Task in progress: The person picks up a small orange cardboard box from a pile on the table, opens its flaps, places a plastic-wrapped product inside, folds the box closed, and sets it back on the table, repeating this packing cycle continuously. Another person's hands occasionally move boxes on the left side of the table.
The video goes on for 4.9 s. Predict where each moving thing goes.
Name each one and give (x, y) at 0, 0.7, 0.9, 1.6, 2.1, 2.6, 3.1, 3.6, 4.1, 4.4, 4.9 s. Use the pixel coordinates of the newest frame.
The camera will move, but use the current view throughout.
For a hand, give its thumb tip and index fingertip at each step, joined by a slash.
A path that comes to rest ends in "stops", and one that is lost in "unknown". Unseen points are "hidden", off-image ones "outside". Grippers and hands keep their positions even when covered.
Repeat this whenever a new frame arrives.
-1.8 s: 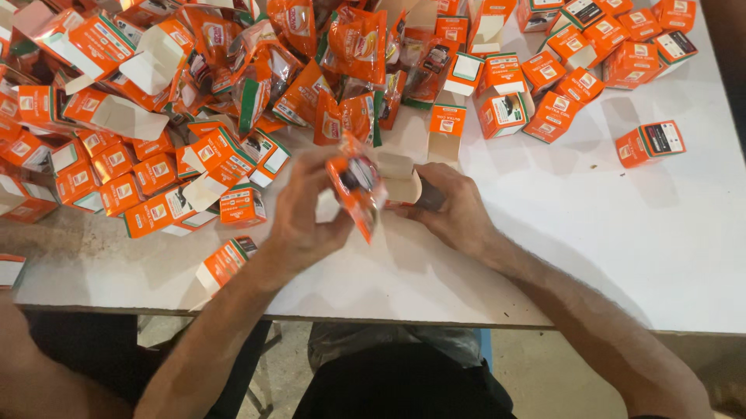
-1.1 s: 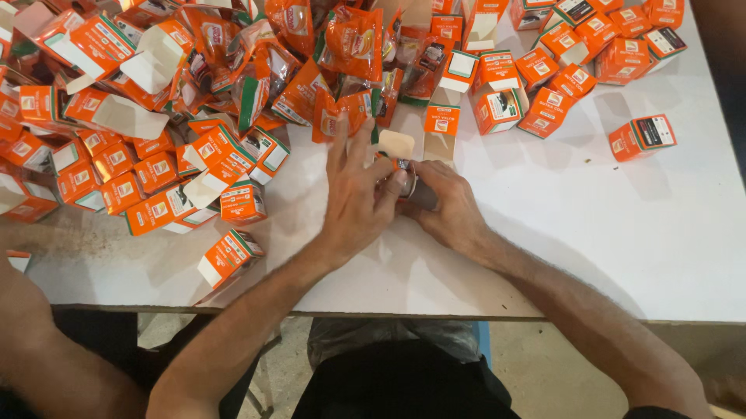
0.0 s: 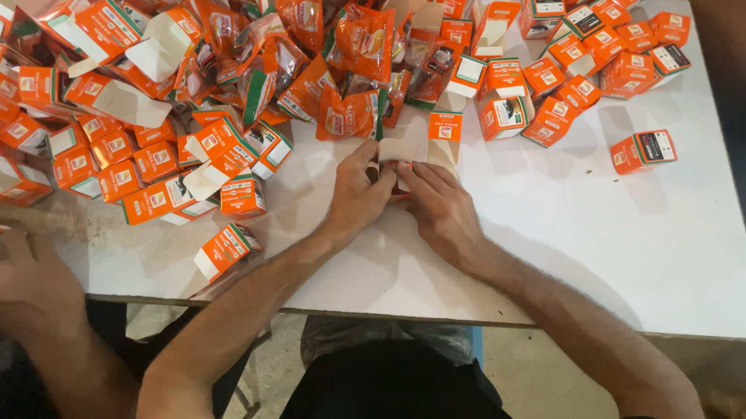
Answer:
small orange cardboard box: (400, 172) (398, 186) (399, 185) (411, 195) (500, 150) (557, 94) stops
small orange cardboard box: (505, 101) (505, 101) (505, 101) (505, 101) (513, 95) (539, 20) (410, 176) (429, 189) (426, 185) (416, 179) (403, 178)
orange plastic-wrapped product: (350, 114) (350, 114) (350, 114) (350, 114) (350, 114) (359, 117) (367, 120) (416, 181) (416, 177) (410, 174) hidden
left hand: (394, 165)/(398, 157) (392, 209)/(399, 178) (392, 202)/(400, 178) (400, 220)/(403, 208) (512, 105)/(540, 61) (516, 64)/outside (352, 141)/(369, 95) (404, 194)/(401, 180) (420, 180)/(414, 174) (406, 169)/(396, 139) (396, 166)/(402, 164)
right hand: (405, 205)/(404, 162) (405, 204)/(419, 177) (406, 207)/(419, 177) (414, 205)/(413, 172) (480, 162)/(489, 132) (507, 128)/(591, 56) (404, 195)/(417, 154) (410, 207)/(412, 169) (411, 207)/(412, 166) (410, 206)/(415, 165) (418, 202)/(419, 156)

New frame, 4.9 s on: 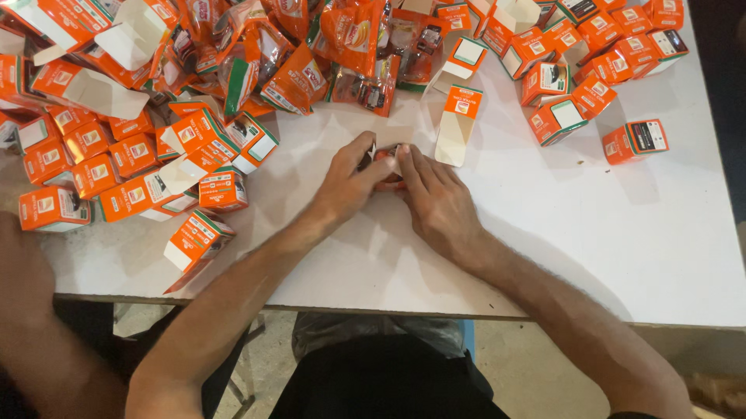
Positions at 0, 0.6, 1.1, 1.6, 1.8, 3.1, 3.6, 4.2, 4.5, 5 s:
small orange cardboard box: (390, 169) (399, 171) (404, 173) (469, 128) (623, 61) (661, 104) stops
small orange cardboard box: (458, 119) (458, 119) (458, 119) (458, 119) (457, 117) (410, 165) (399, 160) (400, 159) (402, 169) (408, 170)
orange plastic-wrapped product: (365, 86) (365, 86) (365, 86) (365, 86) (365, 86) (408, 167) (400, 167) hidden hidden hidden
left hand: (383, 158)/(389, 155) (392, 178)/(400, 152) (392, 189)/(391, 174) (386, 179)/(390, 152) (366, 150)/(384, 114) (403, 167)/(409, 151) (396, 152)/(401, 139) (397, 151)/(404, 127) (393, 187)/(404, 158) (393, 187)/(402, 173)
right hand: (406, 193)/(406, 147) (406, 195)/(413, 155) (405, 194)/(407, 149) (481, 140)/(459, 107) (465, 131)/(433, 106) (401, 198)/(414, 148) (406, 192)/(416, 150) (403, 191)/(409, 158) (406, 186)/(429, 152) (406, 188)/(410, 167)

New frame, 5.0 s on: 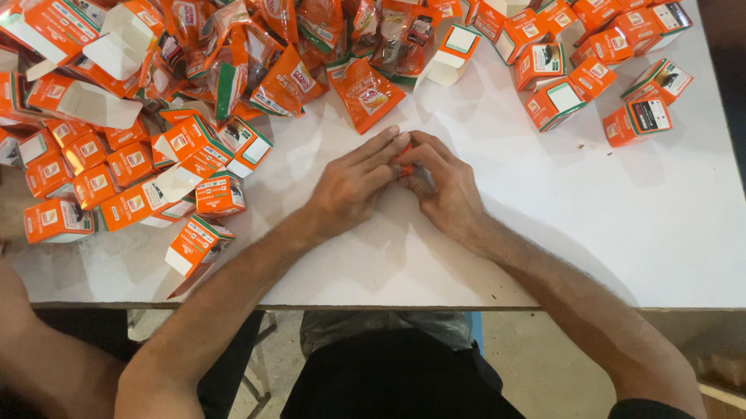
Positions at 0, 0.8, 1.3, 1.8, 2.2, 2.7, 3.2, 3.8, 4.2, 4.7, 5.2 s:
small orange cardboard box: (403, 163) (588, 21) (588, 21) (588, 21) (588, 21) (588, 21) (588, 21) hidden hidden hidden hidden
small orange cardboard box: (452, 52) (457, 62) (423, 150) (418, 151) (398, 147) (399, 145) (402, 147) (494, 45) (500, 92) stops
orange plastic-wrapped product: (365, 92) (373, 101) (401, 146) (408, 145) (397, 145) hidden hidden hidden hidden hidden hidden
orange plastic-wrapped product: (404, 42) (404, 42) (404, 42) (404, 42) (404, 42) (404, 42) (404, 42) (404, 42) (405, 37) (393, 143) (376, 177)
left hand: (389, 181)/(397, 166) (358, 116)/(383, 87) (388, 163)/(400, 139) (404, 132)/(396, 113) (396, 127)/(384, 136) (396, 133)/(404, 118) (398, 163)/(401, 143) (385, 159)/(384, 135) (389, 81)/(421, 26) (393, 166)/(391, 141) (373, 203)/(377, 173)
right hand: (403, 181)/(404, 160) (467, 94)/(470, 46) (408, 179)/(414, 136) (408, 178)/(417, 131) (408, 174)/(408, 126) (405, 172)/(407, 135) (407, 172)/(428, 141) (489, 76)/(500, 29) (451, 22)/(427, 2) (475, 15)/(447, 4) outside

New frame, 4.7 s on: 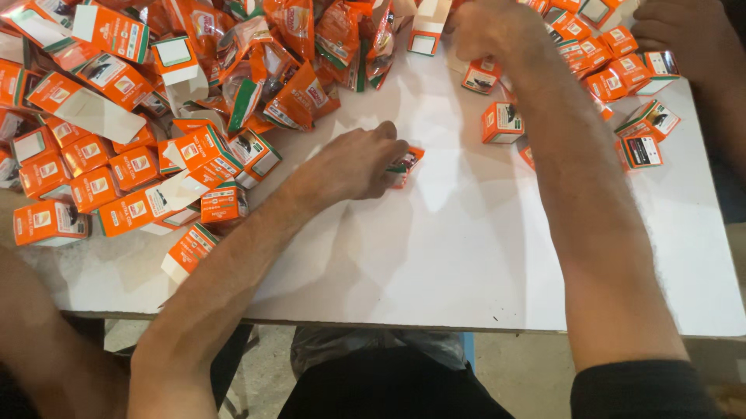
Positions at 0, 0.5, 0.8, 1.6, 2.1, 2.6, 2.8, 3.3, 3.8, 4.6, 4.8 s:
small orange cardboard box: (428, 28) outside (404, 146) (406, 180) (387, 173) (383, 178) (384, 177) (395, 183) (392, 179) hidden hidden
small orange cardboard box: hidden hidden (446, 92) (446, 92) (446, 92) (446, 92) (446, 92) (446, 92) (446, 92) (409, 75) (415, 92)
orange plastic-wrapped product: (400, 165) (382, 198) (382, 187) (397, 172) (390, 172) (388, 184) (389, 182) hidden hidden hidden hidden
left hand: (397, 187)/(395, 163) (377, 223)/(381, 194) (392, 201)/(383, 181) (396, 180)/(397, 162) (386, 160)/(373, 163) (380, 170)/(384, 167) (377, 170)/(378, 170) (390, 203)/(392, 172) (388, 208)/(387, 195) (408, 122)/(414, 84) (393, 108)/(408, 53)
right hand: (479, 48)/(452, 35) (437, 29)/(441, 27) (408, 142)/(422, 144) (388, 208)/(397, 148) (397, 199)/(408, 152) (399, 207)/(400, 157) (402, 204)/(398, 156) (399, 201)/(409, 166) (399, 204)/(402, 151) (411, 174)/(454, 104) (410, 170)/(455, 99)

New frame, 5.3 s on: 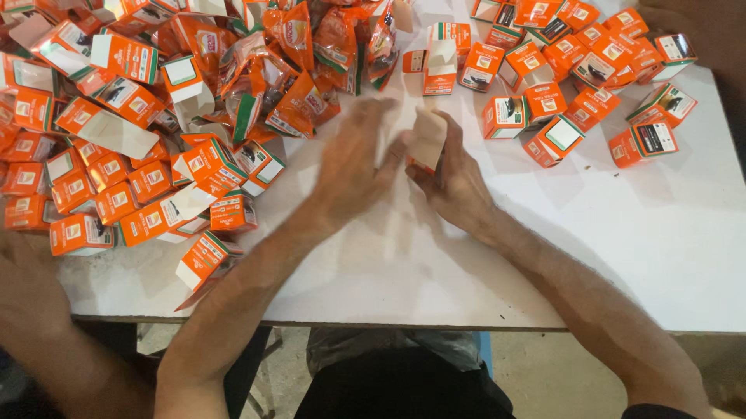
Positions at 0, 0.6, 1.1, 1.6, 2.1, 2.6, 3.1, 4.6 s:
small orange cardboard box: (427, 142) (405, 165) (406, 167) (389, 166) (387, 166) (393, 168) (452, 117) (558, 43)
small orange cardboard box: (441, 61) (441, 61) (441, 61) (441, 61) (441, 61) (441, 61) (441, 61) (412, 165)
orange plastic-wrapped product: (301, 106) (361, 152) (403, 169) hidden hidden hidden hidden hidden
orange plastic-wrapped product: hidden hidden hidden hidden (382, 53) (382, 53) (382, 53) (371, 150)
left hand: (404, 143)/(383, 103) (358, 165)/(344, 152) (401, 163)/(402, 155) (387, 152)/(394, 143) (382, 163)/(387, 155) (388, 180)/(388, 163) (398, 173)/(401, 136) (381, 169)/(369, 131)
right hand: (413, 175)/(437, 114) (401, 192)/(405, 149) (399, 197)/(402, 153) (407, 194)/(400, 150) (403, 196)/(395, 157) (405, 191)/(414, 156) (443, 135)/(462, 90) (408, 193)/(411, 148)

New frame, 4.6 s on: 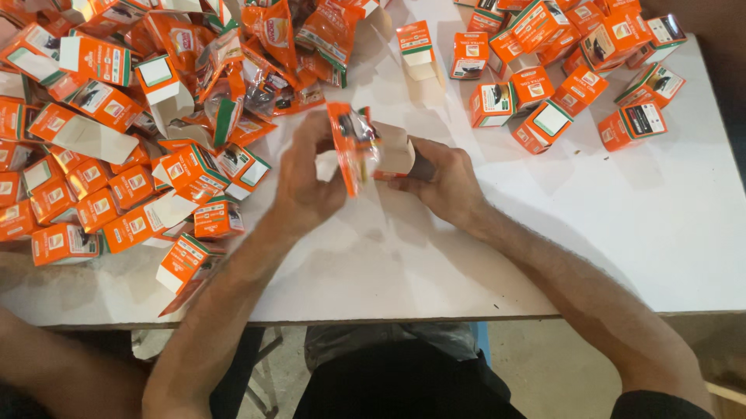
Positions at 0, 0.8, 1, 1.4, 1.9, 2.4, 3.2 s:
small orange cardboard box: (399, 158) (394, 155) (386, 150) (386, 154) (391, 160) (396, 162) (494, 26)
small orange cardboard box: (417, 52) (417, 52) (417, 52) (417, 52) (417, 52) (417, 52) (447, 103)
orange plastic-wrapped product: (353, 145) (385, 152) (385, 154) (383, 160) hidden hidden hidden
left hand: (366, 163)/(351, 126) (391, 155)/(366, 116) (390, 146)/(389, 139) (368, 149)/(388, 144) (388, 167)/(395, 143) (389, 184)/(391, 169) (428, 96)/(422, 94)
right hand: (396, 187)/(397, 140) (388, 188)/(392, 143) (392, 187)/(400, 138) (396, 186)/(394, 148) (396, 184)/(411, 151) (398, 186)/(404, 152) (430, 146)/(475, 80)

